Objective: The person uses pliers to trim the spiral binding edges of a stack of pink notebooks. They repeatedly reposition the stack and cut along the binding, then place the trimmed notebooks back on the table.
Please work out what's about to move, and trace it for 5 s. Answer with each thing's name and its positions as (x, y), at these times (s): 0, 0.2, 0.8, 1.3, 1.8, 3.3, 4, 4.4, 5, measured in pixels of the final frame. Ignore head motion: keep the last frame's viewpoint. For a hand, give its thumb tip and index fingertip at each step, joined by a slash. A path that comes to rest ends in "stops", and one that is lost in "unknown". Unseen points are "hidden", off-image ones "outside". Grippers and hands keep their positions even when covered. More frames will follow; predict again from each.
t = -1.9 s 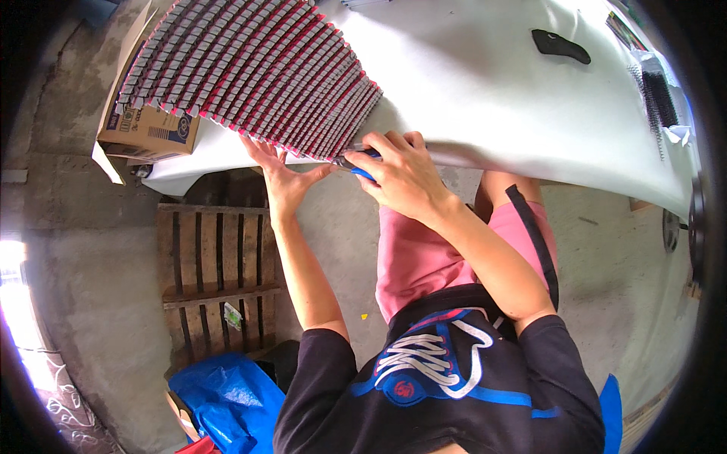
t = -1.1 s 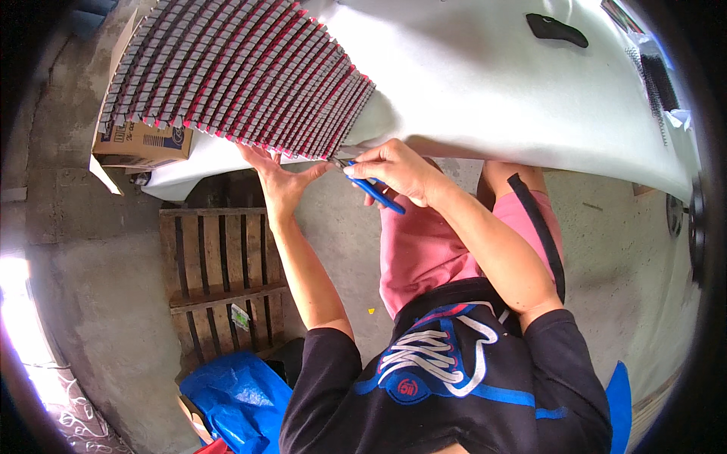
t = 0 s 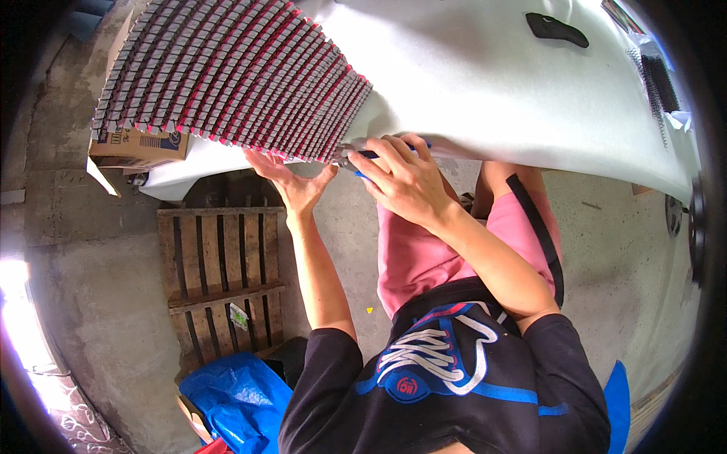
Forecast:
stack of pink spiral notebooks: (236, 79) (236, 79) (236, 79) (236, 79) (236, 79) (232, 63) (269, 38) (279, 38) (309, 17)
blue-handled cutting pliers: (360, 165) (362, 163) (353, 163) (354, 164) (366, 168) (520, 71) stops
left hand: (342, 163)/(244, 153) (343, 163)/(251, 149) (341, 168)/(252, 150) (336, 163)/(255, 150) (339, 167)/(249, 152) (244, 114)/(281, 92) (287, 125)/(247, 85) (301, 131)/(299, 109) (358, 143)/(333, 133)
right hand: (368, 176)/(358, 157) (370, 176)/(359, 156) (363, 177)/(353, 159) (359, 178)/(353, 160) (362, 179)/(363, 165) (311, 58)/(297, 77) (379, 118)/(388, 66) (389, 107)/(379, 85) (405, 32)/(381, 33)

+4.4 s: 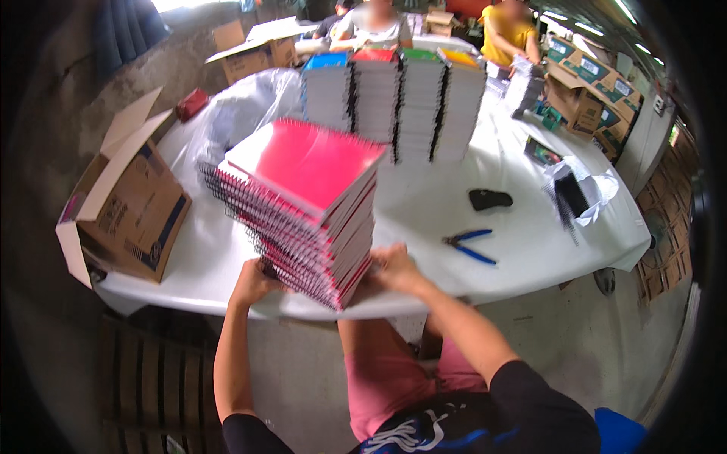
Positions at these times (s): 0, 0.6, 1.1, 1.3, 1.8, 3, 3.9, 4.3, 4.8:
stack of pink spiral notebooks: (304, 210) (354, 206) (347, 213) (323, 215) (306, 216) (326, 209) (326, 216) (312, 213) (327, 212)
left hand: (287, 290)/(287, 270) (347, 308)/(325, 298) (258, 311)/(262, 289) (264, 267)/(271, 254) (250, 228)/(277, 216) (222, 242)/(244, 217) (194, 215)/(230, 191) (247, 228)/(285, 209) (223, 225)/(261, 206)
right hand: (366, 277)/(358, 258) (391, 220)/(372, 218) (398, 203)/(363, 214) (394, 209)/(349, 218) (375, 340)/(368, 339) (389, 168)/(336, 172) (431, 154)/(362, 126) (404, 201)/(361, 204) (286, 317)/(276, 274)

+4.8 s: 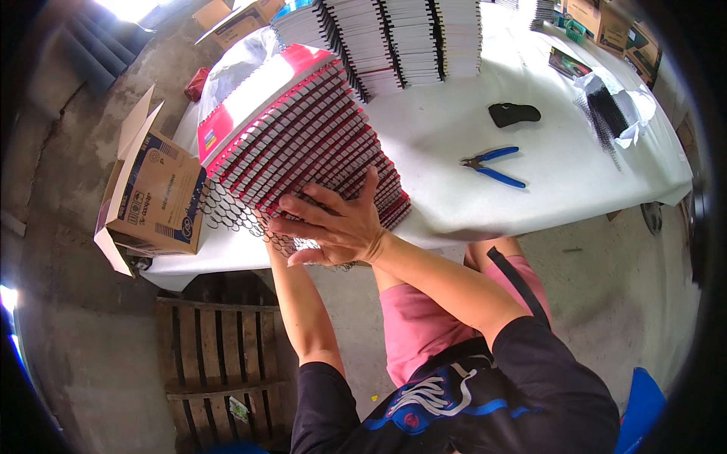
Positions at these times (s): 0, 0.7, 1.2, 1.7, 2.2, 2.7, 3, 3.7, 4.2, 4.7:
stack of pink spiral notebooks: (301, 153) (312, 195) stops
blue-handled cutting pliers: (491, 163) (491, 163) (489, 165) (430, 251) (395, 270) (381, 266) (383, 264) (375, 262) (382, 260) (370, 261)
left hand: (234, 188)/(269, 161) (241, 182)/(278, 159) (251, 214)/(282, 189) (365, 249)/(347, 247) (351, 258)/(347, 250) (353, 260)/(347, 251) (353, 260)/(346, 251) (352, 262)/(346, 252) (316, 273)/(328, 258) (333, 254)/(342, 253)
right hand: (290, 264)/(268, 224) (293, 260)/(274, 228) (494, 175)/(504, 145) (428, 269)/(433, 231) (400, 281)/(400, 250) (389, 275)/(389, 249) (386, 274)/(394, 254) (378, 270)/(386, 249) (387, 266)/(388, 238) (373, 267)/(380, 245)

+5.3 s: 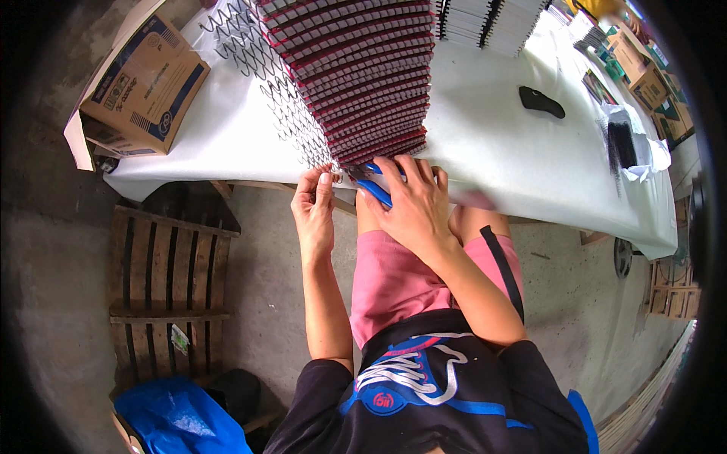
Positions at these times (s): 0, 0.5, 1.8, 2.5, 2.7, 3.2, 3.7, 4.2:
blue-handled cutting pliers: (369, 182) (372, 184) (356, 172) (365, 179) (364, 172) (353, 172) (359, 168) (353, 168)
left hand: (324, 174)/(329, 165) (299, 182)/(317, 169) (316, 164)/(316, 152) (292, 169)/(310, 163) (278, 167)/(302, 159) (305, 155)/(311, 148) stops
right hand: (369, 191)/(383, 164) (371, 196)/(384, 166) (363, 184)/(370, 154) (369, 191)/(375, 162) (367, 184)/(377, 153) (361, 187)/(366, 158) (362, 177)/(372, 150) (358, 182)/(368, 151)

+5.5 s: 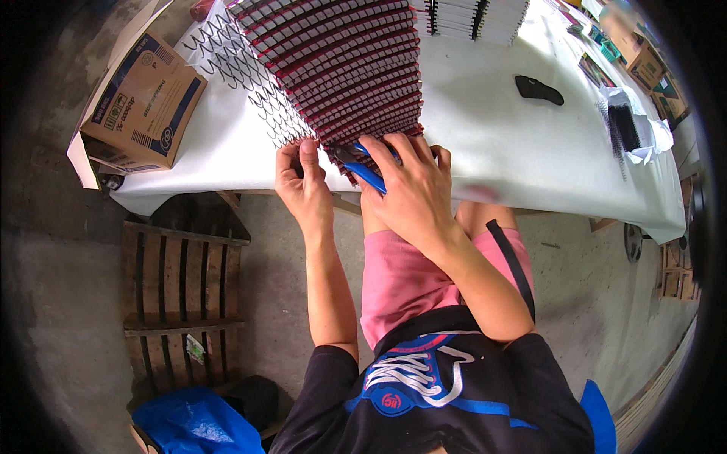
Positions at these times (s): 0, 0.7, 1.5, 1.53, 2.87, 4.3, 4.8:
stack of pink spiral notebooks: (338, 74) (338, 74) (338, 74) (338, 74) (338, 74) (364, 89) (343, 66)
blue-handled cutting pliers: (360, 166) (365, 165) (363, 163) (364, 163) (360, 155) (478, 168) (475, 152)
left hand: (304, 142)/(312, 146) (306, 145)/(310, 141) (303, 148)/(305, 138) (304, 147)/(305, 136) (306, 151)/(310, 137) (298, 141)/(319, 135) (320, 123)/(323, 102)
right hand: (367, 179)/(368, 142) (369, 180)/(374, 150) (364, 180)/(370, 146) (364, 177)/(370, 144) (364, 169)/(371, 139) (480, 171)/(482, 145) (474, 166)/(476, 137)

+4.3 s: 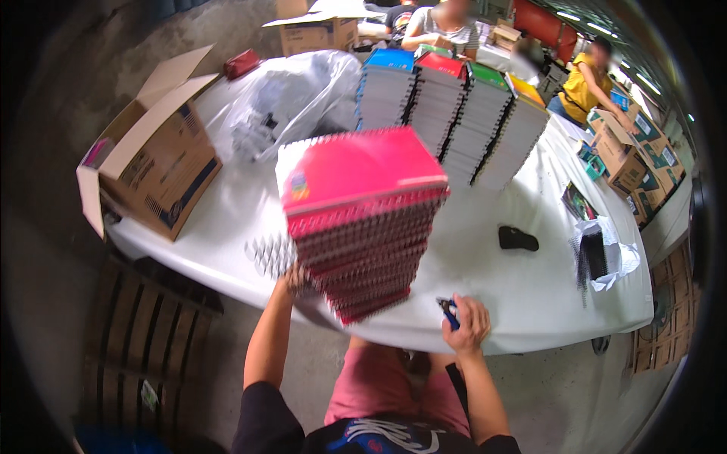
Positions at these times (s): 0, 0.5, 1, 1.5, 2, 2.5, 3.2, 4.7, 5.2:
stack of pink spiral notebooks: (363, 221) (354, 217) (377, 273) stops
blue-handled cutting pliers: (449, 312) (449, 302) (387, 329) (363, 321) (358, 323) (350, 312) (353, 311) (360, 314) (342, 305)
bunch of black coil offcuts: hidden hidden hidden hidden hidden hidden hidden (293, 317) (282, 303)
left hand: (293, 251)/(313, 250) (320, 253)/(327, 232) (278, 301)/(290, 256) (316, 295)/(299, 273) (314, 298)/(285, 271) (314, 302)/(278, 272) (300, 300)/(306, 279) (261, 286)/(289, 285) (292, 282)/(296, 279)
right hand: (450, 314)/(456, 295) (446, 313)/(452, 290) (389, 344)/(389, 310) (365, 331)/(372, 300) (365, 337)/(373, 313) (358, 324)/(361, 301) (360, 323)/(368, 299) (363, 325)/(376, 299) (352, 317)/(362, 296)

